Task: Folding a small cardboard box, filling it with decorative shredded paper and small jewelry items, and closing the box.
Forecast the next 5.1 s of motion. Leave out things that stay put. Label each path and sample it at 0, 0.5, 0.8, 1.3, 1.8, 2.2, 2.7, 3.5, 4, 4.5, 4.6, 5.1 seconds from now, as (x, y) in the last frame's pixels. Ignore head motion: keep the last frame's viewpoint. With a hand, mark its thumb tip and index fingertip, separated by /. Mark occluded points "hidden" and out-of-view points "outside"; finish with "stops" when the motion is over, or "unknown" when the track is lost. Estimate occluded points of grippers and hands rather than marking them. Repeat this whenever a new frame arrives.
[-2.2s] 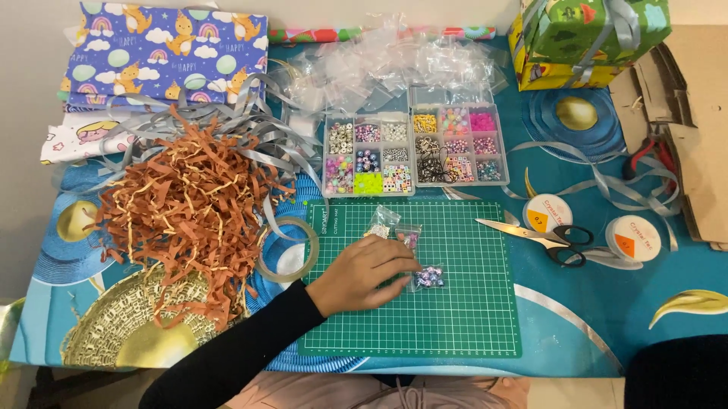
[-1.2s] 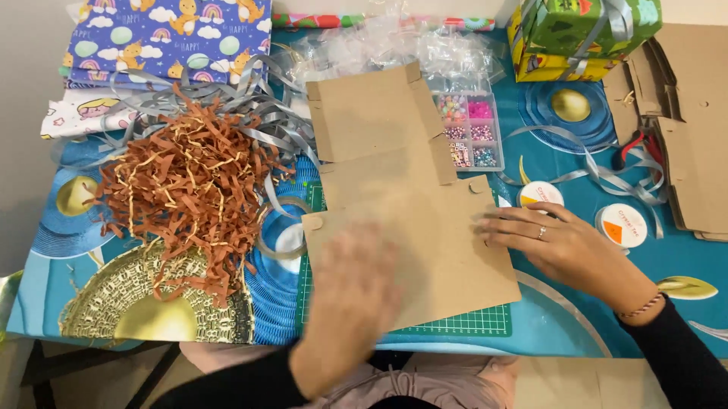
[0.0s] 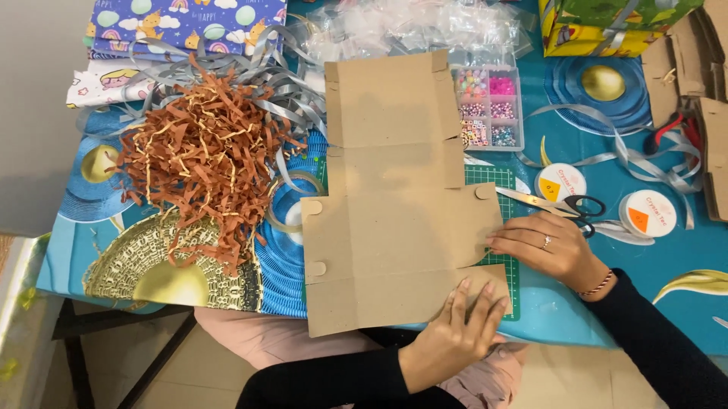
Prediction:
brown cardboard box: (398, 199) (389, 191) (374, 176) (377, 160) (381, 157) (384, 157) (381, 155) (376, 157) (382, 158) (387, 157) (387, 163) (383, 175)
left hand: (510, 338)/(501, 299) (457, 305)/(460, 300) (418, 252)/(413, 245) (431, 218)/(421, 239) (433, 223)/(429, 239) (431, 222)/(432, 241) (433, 230)/(436, 246) (418, 250)/(419, 211) (425, 253)/(428, 216) (394, 199)/(391, 191) (416, 163)/(398, 165) (441, 151)/(428, 157)
right hand: (502, 247)/(492, 241) (492, 255)/(481, 246) (473, 261)/(463, 255) (454, 250)/(449, 251) (447, 242)/(447, 249) (445, 242)/(443, 249) (448, 247)/(440, 252) (456, 234)/(442, 248) (447, 239)/(435, 252) (456, 198)/(438, 194) (449, 195)/(440, 194) (453, 211)/(448, 210)

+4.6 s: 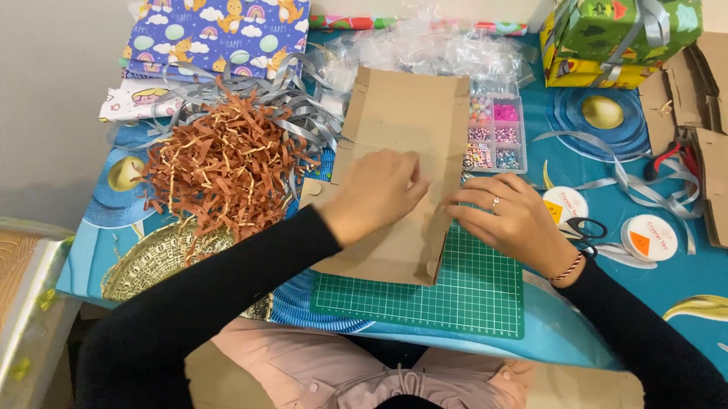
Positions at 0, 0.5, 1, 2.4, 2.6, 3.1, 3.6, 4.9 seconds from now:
brown cardboard box: (398, 180) (394, 191) (381, 200) (381, 201) (383, 201) (381, 193) (366, 209) (380, 230)
left hand: (425, 180)/(409, 182) (449, 170)/(437, 176) (415, 183)/(419, 189) (425, 226)/(431, 202) (419, 233)/(435, 210) (415, 230)/(431, 201) (366, 190)/(355, 172) (415, 283)/(403, 238)
right hand: (456, 212)/(448, 211) (460, 226)/(455, 225) (461, 222)/(453, 220) (451, 224)/(450, 229) (447, 224)/(453, 231) (452, 227)/(437, 222) (442, 277)/(418, 276) (442, 271)/(442, 267)

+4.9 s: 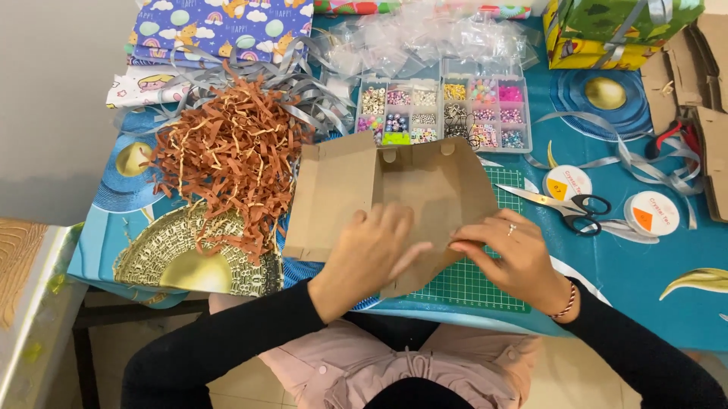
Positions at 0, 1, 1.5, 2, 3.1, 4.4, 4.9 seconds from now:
left hand: (424, 257)/(411, 216) (434, 243)/(452, 220) (459, 250)/(482, 227) (448, 245)/(475, 230) (467, 232)/(466, 225) (467, 247)/(485, 233) (403, 271)/(400, 263)
right hand: (451, 244)/(451, 240) (486, 308)/(472, 305) (495, 266)/(495, 270) (486, 248)/(480, 255) (495, 241)/(489, 250) (482, 233)/(492, 215) (452, 265)/(438, 265)

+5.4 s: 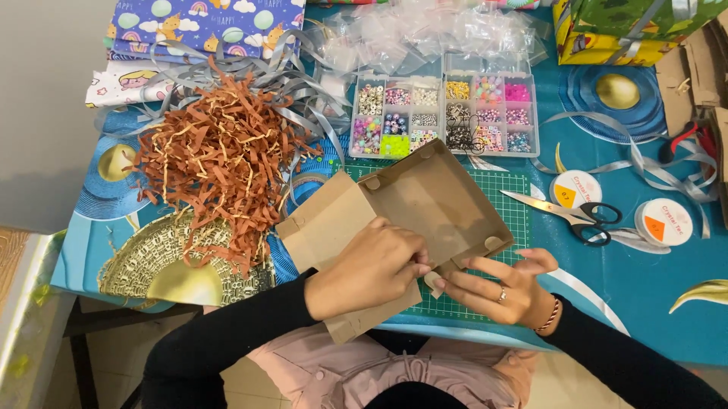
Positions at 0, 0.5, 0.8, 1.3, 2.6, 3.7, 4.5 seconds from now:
brown cardboard box: (392, 233) (406, 224) (399, 230) (396, 234) (256, 242) (400, 223) (387, 233)
bunch of orange shredded paper: (218, 161) (218, 161) (218, 161) (218, 161) (218, 161) (218, 161) (192, 158)
small clear bags of beads: hidden hidden hidden hidden (436, 212) (496, 205) (496, 205)
left hand: (426, 268)/(416, 271) (436, 279)/(433, 279) (426, 268)/(440, 241) (437, 241)/(440, 225) (234, 299)/(234, 297) (369, 246)/(355, 218) (371, 241)/(378, 224)
right hand: (443, 279)/(450, 291) (446, 269)/(449, 280) (454, 265)/(445, 268) (442, 271)/(443, 267) (424, 247)/(404, 192) (520, 167)/(507, 154) (189, 181)/(165, 195)

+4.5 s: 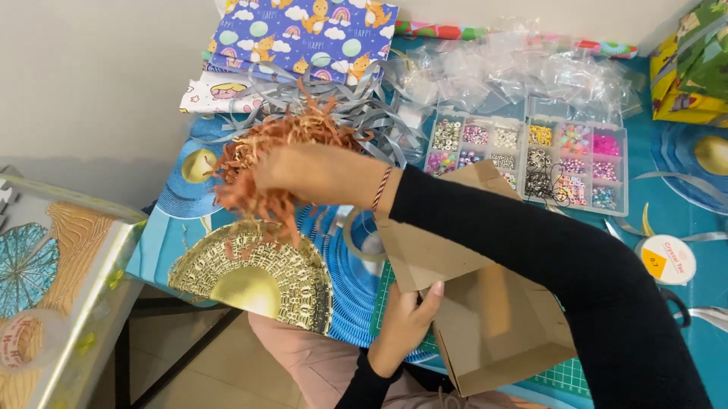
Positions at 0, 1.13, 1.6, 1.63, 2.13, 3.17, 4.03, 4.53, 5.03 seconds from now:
bunch of orange shredded paper: (279, 176) hidden hidden hidden hidden (485, 329) stops
bunch of orange shredded paper: hidden hidden hidden hidden hidden (312, 169) (293, 121) (298, 183) (505, 303)
left hand: (440, 281)/(446, 263) (315, 148)/(189, 136) (300, 105)/(280, 75) (311, 107)/(282, 77) (280, 148)/(284, 136) (270, 126)/(289, 123) (229, 138)/(242, 120) (318, 150)/(281, 125) (254, 139)/(275, 160)

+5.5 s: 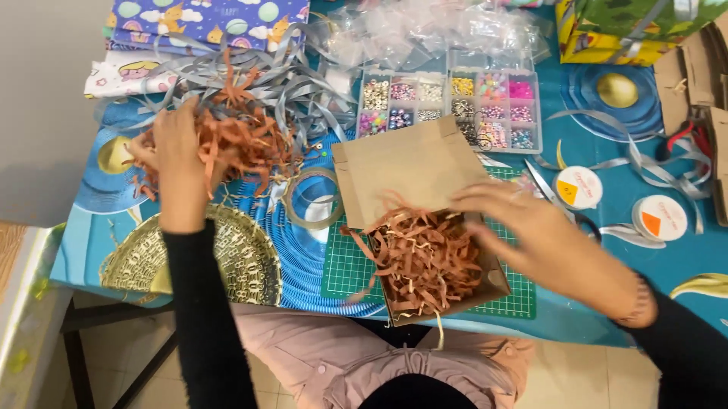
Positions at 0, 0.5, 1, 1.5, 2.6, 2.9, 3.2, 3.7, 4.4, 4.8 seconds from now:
brown cardboard box: (421, 218) (424, 218) (447, 229) (452, 234) (435, 229) (412, 228) stops
bunch of orange shredded paper: (427, 261) (434, 264) (440, 272) (444, 282) (430, 272) stops
bunch of orange shredded paper: (423, 248) (435, 249) (438, 261) (443, 273) (431, 264) stops
left hand: (197, 123)/(198, 102) (412, 328)/(418, 284) (411, 338)/(393, 290) (432, 342)/(412, 289) (432, 343)/(392, 316) (415, 366)/(409, 306) (397, 336)/(416, 335) (430, 326)/(426, 332) (418, 320)/(421, 299) (428, 356)/(418, 332)
right hand: (469, 235)/(447, 212) (437, 307)/(421, 269) (473, 283)/(459, 265) (494, 280)/(457, 251) (457, 318)/(451, 305) (526, 233)/(525, 214) (507, 216)/(500, 192) (501, 213)/(496, 187) (498, 209)/(496, 184) (493, 213)/(502, 178)

